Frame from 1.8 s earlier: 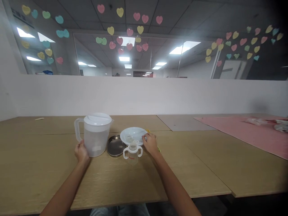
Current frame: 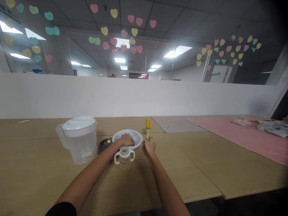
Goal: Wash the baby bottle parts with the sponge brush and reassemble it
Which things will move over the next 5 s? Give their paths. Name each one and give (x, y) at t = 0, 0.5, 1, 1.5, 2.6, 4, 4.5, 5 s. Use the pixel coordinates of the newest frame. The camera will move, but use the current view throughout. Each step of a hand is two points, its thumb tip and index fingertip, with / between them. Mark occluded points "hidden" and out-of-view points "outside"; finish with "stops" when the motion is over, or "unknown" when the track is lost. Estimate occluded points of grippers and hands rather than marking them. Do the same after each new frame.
yellow sponge brush with green handle: (148, 130) (148, 129) (135, 130) (135, 133) (131, 137) (133, 134) stops
clear nipple with straw: (129, 142) (131, 131) (124, 130) (122, 130) (121, 128) (109, 138) (111, 145) (111, 154)
left hand: (136, 140)/(134, 138) (133, 131)/(132, 132) (125, 128)/(127, 131) (123, 133)/(125, 132) (118, 130)/(120, 129) (108, 135)/(107, 135) (112, 141)/(113, 139) (110, 143)/(111, 138)
right hand: (147, 139)/(146, 138) (147, 138)/(145, 136) (142, 139)/(140, 139) (143, 140)/(141, 141) (141, 143)/(138, 143) (144, 140)/(140, 139) stops

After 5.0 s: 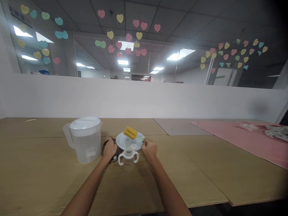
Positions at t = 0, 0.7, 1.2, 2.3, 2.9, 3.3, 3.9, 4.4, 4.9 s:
yellow sponge brush with green handle: (136, 136) (141, 134) (135, 136) (132, 143) (131, 139) (128, 137) (130, 135) (130, 136) (127, 138)
clear bottle cap: (127, 143) (126, 139) (121, 134) (123, 140) (122, 139) (117, 138) (120, 136) (120, 136) (117, 139)
left hand: (113, 144)/(114, 139) (130, 140)/(128, 137) (119, 139)/(118, 131) (119, 145)/(124, 140) (118, 143)/(119, 136) (114, 140)/(115, 133) (120, 142)/(120, 135) (119, 142)/(121, 137) (112, 139)/(115, 135)
right hand: (146, 143)/(143, 142) (147, 141)/(146, 140) (143, 143)/(141, 141) (142, 145)/(140, 147) (140, 139)/(141, 134) (144, 139)/(141, 137) (145, 137)/(142, 134) (145, 137)/(142, 135) (142, 138)/(139, 136)

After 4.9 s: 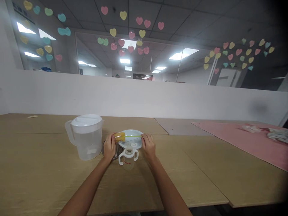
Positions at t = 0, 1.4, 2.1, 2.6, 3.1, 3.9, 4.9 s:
yellow sponge brush with green handle: (128, 136) (136, 128) (141, 126) (140, 127) (131, 135) (134, 134) (131, 135)
clear bottle cap: (118, 137) (112, 142) (110, 142) stops
small clear silicone nipple: hidden hidden (129, 141) (128, 140) (117, 135) (117, 134) (114, 135)
left hand: (113, 137)/(116, 133) (111, 143)/(112, 138) (129, 141)/(129, 141) (127, 142)/(128, 140) (120, 136)/(118, 132) (117, 136)/(116, 134) (113, 134)/(111, 136)
right hand: (143, 137)/(140, 135) (147, 135)/(145, 134) (149, 138)/(148, 137) (148, 138)/(147, 136) (139, 137)/(142, 144) (141, 136)/(145, 142) (138, 139)/(143, 144)

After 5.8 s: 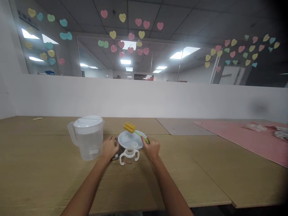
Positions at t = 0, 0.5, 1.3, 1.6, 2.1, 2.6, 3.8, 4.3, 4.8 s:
yellow sponge brush with green handle: (136, 132) (137, 132) (130, 140) (130, 140) (132, 138) (131, 136) (134, 134) stops
white bottle collar ring: (135, 145) (128, 141) (116, 135) (119, 136) (118, 135) (117, 138) (114, 146) (114, 146) (113, 148)
right hand: (143, 137)/(147, 143) (144, 136)/(147, 142) (138, 142)/(143, 147) (137, 142)/(143, 147) (139, 140)/(145, 145) (139, 139)/(144, 145) (140, 138)/(145, 143) stops

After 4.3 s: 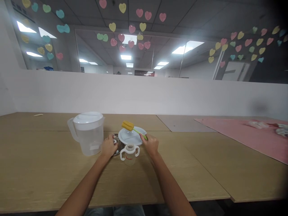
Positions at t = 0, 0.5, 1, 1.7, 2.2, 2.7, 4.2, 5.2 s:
yellow sponge brush with green handle: (135, 130) (134, 130) (134, 130) (134, 130) (134, 130) (137, 127) (133, 135) (153, 132)
baby bottle with white handles: (130, 153) (130, 153) (130, 153) (136, 155) (137, 156) (137, 155) (122, 133) (122, 134)
left hand: (115, 142)/(114, 138) (116, 143)/(115, 139) (129, 149)/(129, 143) (138, 159)/(137, 144) (140, 160)/(140, 148) (140, 156)/(140, 148) (128, 135)/(131, 127) (127, 135)/(123, 124)
right hand: (141, 134)/(146, 139) (141, 134)/(145, 139) (141, 134)/(145, 139) (141, 134)/(145, 139) (141, 134)/(145, 139) (143, 132)/(145, 136) (139, 137)/(139, 138) (156, 136)/(157, 137)

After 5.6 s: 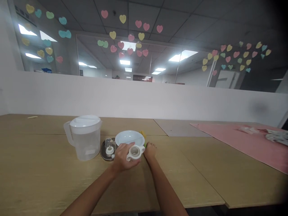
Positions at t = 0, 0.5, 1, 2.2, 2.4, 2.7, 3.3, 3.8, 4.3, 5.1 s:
yellow sponge brush with green handle: (144, 139) (145, 139) (143, 145) stops
baby bottle with white handles: (133, 154) (136, 159) (135, 161) stops
clear nipple with straw: (112, 154) (112, 154) hidden (111, 141) (110, 141) (114, 135) (124, 141) stops
thin wire straw brush: (131, 139) (131, 139) (131, 139) (134, 139) (138, 139) (138, 141) (136, 139) (134, 140) (129, 143) (126, 148)
left hand: (139, 158)/(134, 143) (141, 164)/(139, 150) (121, 144)/(123, 144) (116, 145)/(116, 147) (115, 144)/(114, 145) (114, 138)/(113, 136) (124, 142)/(126, 142) (122, 143)/(126, 142) stops
right hand: (145, 146)/(147, 145) (142, 147)/(145, 146) (146, 144)/(145, 145) (142, 137)/(143, 134) (149, 135)/(150, 133) (149, 134)/(151, 132) (149, 133)/(148, 134) (146, 144)/(147, 141) (136, 149)/(132, 148) (127, 160)/(124, 160)

